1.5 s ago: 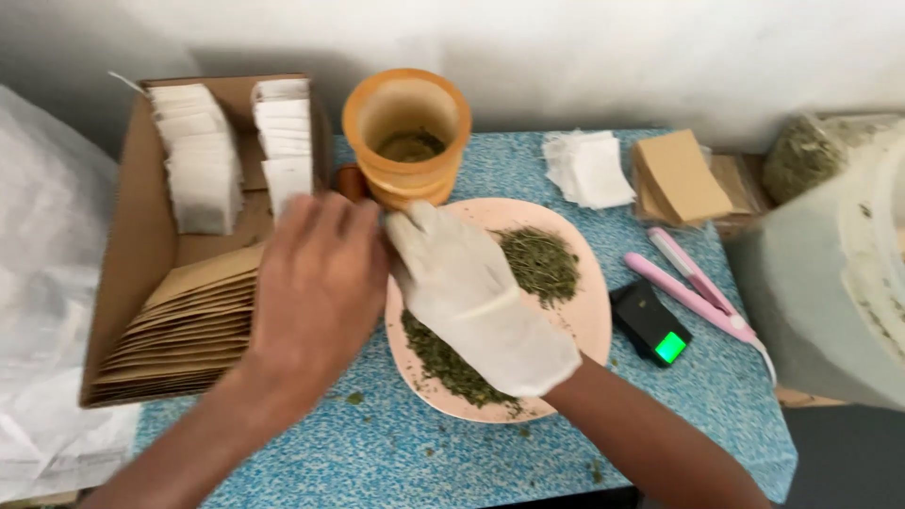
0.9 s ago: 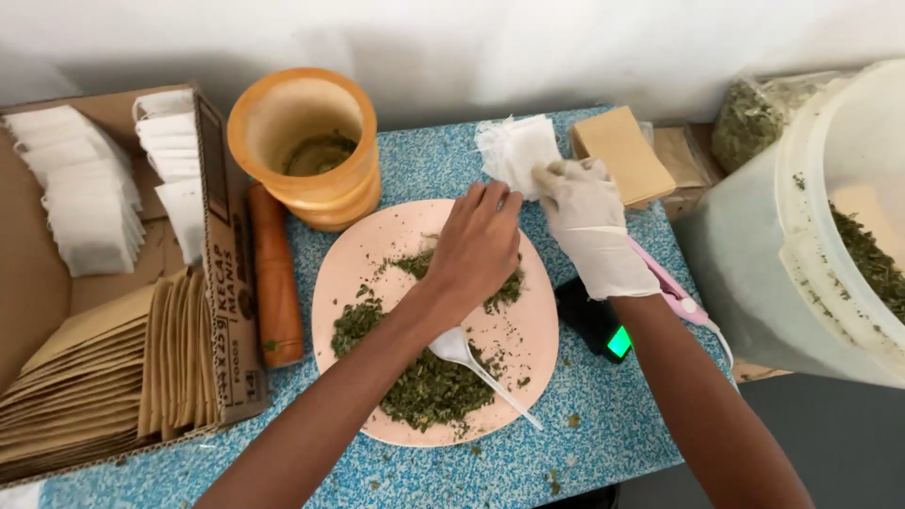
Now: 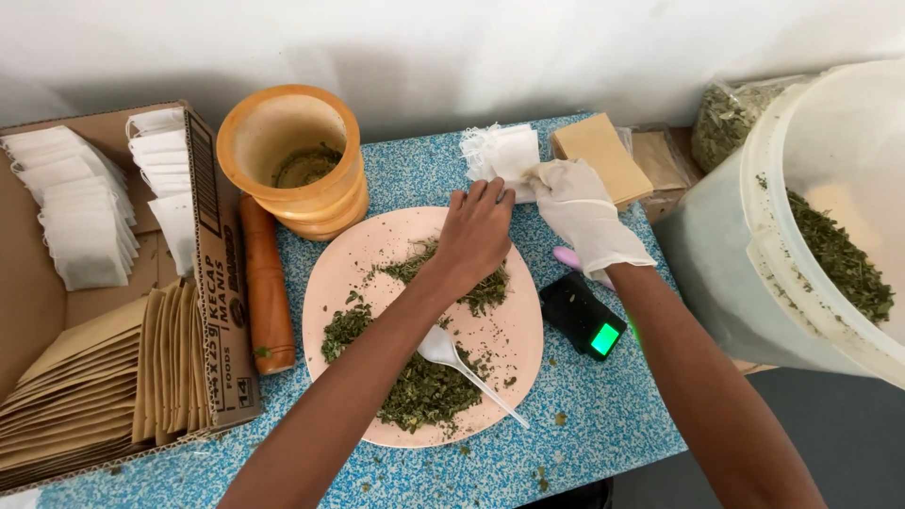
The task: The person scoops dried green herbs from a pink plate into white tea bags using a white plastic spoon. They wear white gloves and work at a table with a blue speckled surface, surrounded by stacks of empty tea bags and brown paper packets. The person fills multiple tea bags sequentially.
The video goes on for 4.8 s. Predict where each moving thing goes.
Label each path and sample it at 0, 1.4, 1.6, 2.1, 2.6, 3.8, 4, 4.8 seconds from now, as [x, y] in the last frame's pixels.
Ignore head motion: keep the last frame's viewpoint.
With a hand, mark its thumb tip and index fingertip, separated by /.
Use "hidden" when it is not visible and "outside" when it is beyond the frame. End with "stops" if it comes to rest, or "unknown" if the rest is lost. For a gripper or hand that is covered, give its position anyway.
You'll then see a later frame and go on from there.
white drawstring tea bag: [518, 164] [412, 297] [413, 283] [430, 295] [434, 292] [405, 318] [409, 318] [416, 324]
left hand: [494, 225]/[510, 196] [402, 304]/[409, 277] [406, 305]/[407, 290] [415, 319]/[421, 304] [416, 326]/[416, 313] [431, 331]/[439, 318] [437, 330]/[438, 312] [426, 330]/[436, 323]
right hand: [532, 178]/[529, 177] [459, 280]/[470, 239] [461, 288]/[470, 232] [462, 302]/[456, 267] [464, 285]/[461, 270] [449, 318]/[434, 314] [447, 314]/[436, 311] [447, 321]/[435, 300]

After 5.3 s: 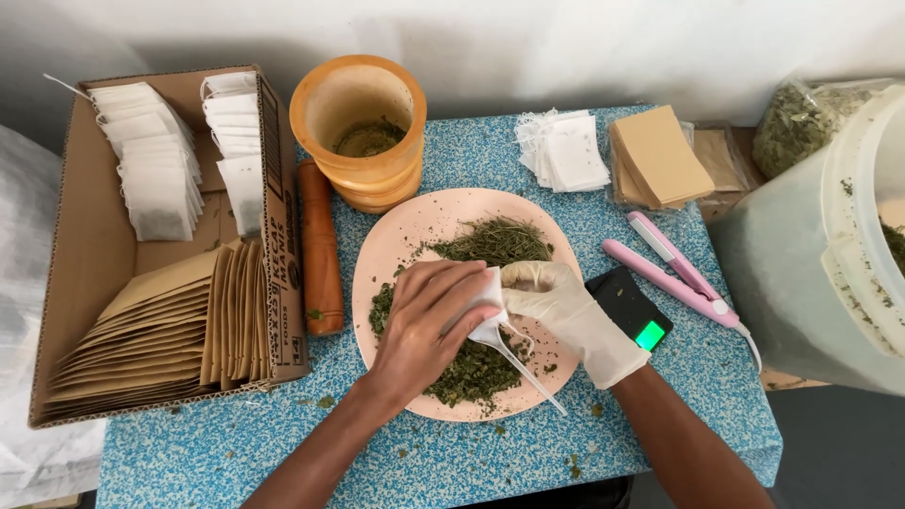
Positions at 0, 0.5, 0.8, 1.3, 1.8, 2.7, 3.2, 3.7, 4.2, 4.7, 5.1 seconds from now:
white drawstring tea bag: [481, 297] [484, 303] [478, 300] [478, 303] [481, 297] [460, 296] [449, 288] [445, 283] [442, 288] [441, 294] [434, 283]
white plastic spoon: [513, 359] [513, 359] [513, 359] [513, 359] [513, 359] [511, 354] [511, 323] [503, 265] [532, 258] [534, 269] [532, 266]
left hand: [490, 310]/[491, 283] [481, 305]/[491, 296] [469, 296]/[478, 288] [467, 299]/[474, 291] [495, 321]/[491, 270] [477, 318]/[469, 264] [464, 302]/[458, 254] [458, 300]/[455, 252] [464, 311]/[450, 252] [460, 311]/[453, 254] [446, 292]/[442, 255]
right hand: [495, 298]/[487, 285] [488, 302]/[485, 294] [486, 287]/[497, 266] [474, 324]/[464, 300] [478, 318]/[473, 295] [517, 360]/[530, 349] [535, 349]/[541, 353] [522, 284]/[497, 241] [547, 258]/[535, 265] [541, 256]/[535, 272] [552, 254]/[534, 257]

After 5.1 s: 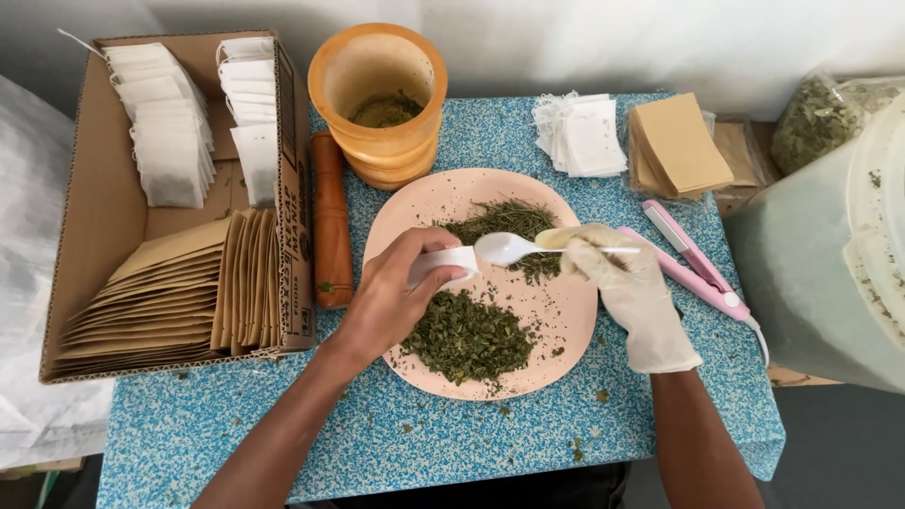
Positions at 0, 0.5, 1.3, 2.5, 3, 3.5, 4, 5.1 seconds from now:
white drawstring tea bag: [445, 264] [481, 288] [494, 295] [495, 297] [490, 284] [462, 262] [470, 265] [486, 289]
white plastic spoon: [549, 250] [521, 280] [523, 286] [527, 279] [529, 267] [573, 271] [539, 283] [584, 261]
left hand: [457, 274]/[455, 237] [474, 292]/[494, 286] [495, 309]/[501, 295] [516, 339]/[514, 273] [494, 317]/[500, 263] [475, 290]/[471, 231] [481, 294]/[479, 238] [498, 323]/[501, 263]
right hand: [567, 241]/[547, 243] [508, 292]/[503, 279] [503, 304]/[512, 288] [525, 273]/[515, 288] [520, 292]/[511, 279] [580, 256]/[579, 259] [533, 260]/[535, 280] [607, 221]/[601, 233]

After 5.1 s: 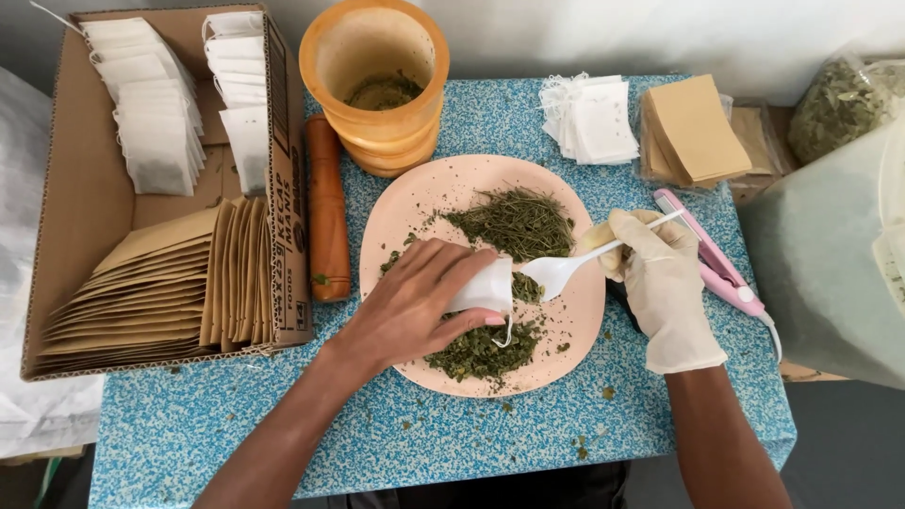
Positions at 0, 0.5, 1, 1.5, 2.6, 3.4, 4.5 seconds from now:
white drawstring tea bag: [484, 286] [486, 285] [488, 286] [483, 266] [468, 254] [486, 272] [463, 247]
white plastic spoon: [588, 256] [589, 253] [535, 265] [623, 273] [547, 269] [582, 239] [531, 263]
left hand: [496, 322]/[500, 259] [498, 321]/[499, 256] [505, 320]/[502, 249] [486, 291]/[484, 229] [480, 282]/[475, 217] [494, 305]/[495, 241] [475, 273]/[467, 216]
right hand: [613, 214]/[606, 227] [602, 217]/[588, 235] [529, 234]/[521, 268] [658, 249]/[617, 287] [565, 232]/[552, 256] [605, 197]/[587, 219] [544, 236]/[527, 261]

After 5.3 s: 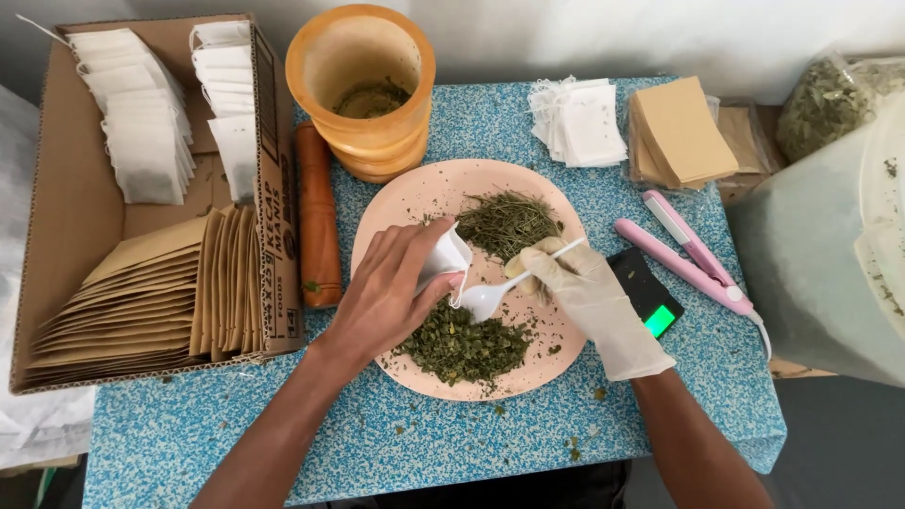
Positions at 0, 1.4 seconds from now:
white drawstring tea bag: [445, 257] [458, 272]
white plastic spoon: [518, 279] [534, 264]
left hand: [458, 278]/[450, 222] [475, 298]/[460, 235]

